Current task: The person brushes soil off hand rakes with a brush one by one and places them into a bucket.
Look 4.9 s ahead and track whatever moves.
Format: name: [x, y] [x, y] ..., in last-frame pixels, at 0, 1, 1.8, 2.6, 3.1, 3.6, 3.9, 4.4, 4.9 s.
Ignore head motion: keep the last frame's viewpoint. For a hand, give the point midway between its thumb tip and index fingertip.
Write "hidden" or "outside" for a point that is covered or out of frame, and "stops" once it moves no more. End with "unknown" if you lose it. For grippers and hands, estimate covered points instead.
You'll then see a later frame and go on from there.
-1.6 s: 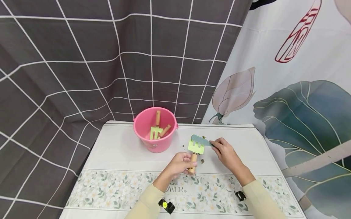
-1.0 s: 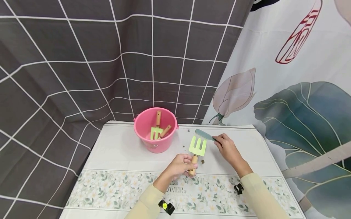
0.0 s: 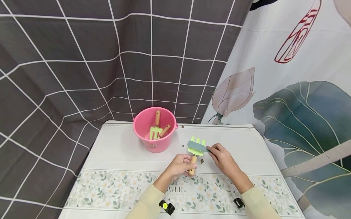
green hand rake with wooden handle: [195, 155] [195, 156] [188, 151] [191, 151] [191, 151] [192, 153] [193, 153] [192, 152] [194, 154]
blue-gray cleaning brush: [206, 150] [217, 141] [220, 146] [213, 151] [209, 150] [213, 141] [216, 137] [211, 144] [205, 146]
left hand: [199, 165] [197, 165] [190, 158] [192, 157] [192, 157] [193, 159] [194, 159] stops
right hand: [210, 151] [222, 143] [225, 148] [218, 153] [213, 152] [217, 142] [220, 139] [215, 146] [210, 147]

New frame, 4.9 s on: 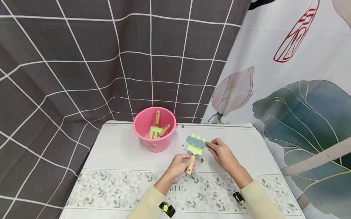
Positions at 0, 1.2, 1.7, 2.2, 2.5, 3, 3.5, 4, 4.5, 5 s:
green hand rake with wooden handle: [194, 153] [192, 152] [187, 148] [173, 135] [165, 131] [154, 126] [151, 129] [152, 130] stops
blue-gray cleaning brush: [205, 145] [219, 142] [223, 151] [223, 154] [222, 157] [222, 164] stops
left hand: [195, 159] [194, 158] [188, 154] [173, 141] [165, 135] [152, 130] [148, 129] [150, 125] [152, 124] [154, 125]
right hand: [209, 146] [224, 144] [229, 153] [229, 157] [228, 160] [228, 166] stops

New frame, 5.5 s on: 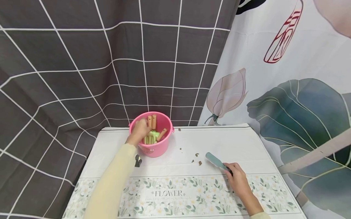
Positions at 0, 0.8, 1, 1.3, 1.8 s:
blue-gray cleaning brush: [222, 165] [223, 166] [222, 168] [220, 172] [218, 177]
left hand: [150, 128] [158, 126] [161, 131] [162, 143] [160, 158]
right hand: [227, 167] [228, 169] [227, 171] [227, 174] [225, 179]

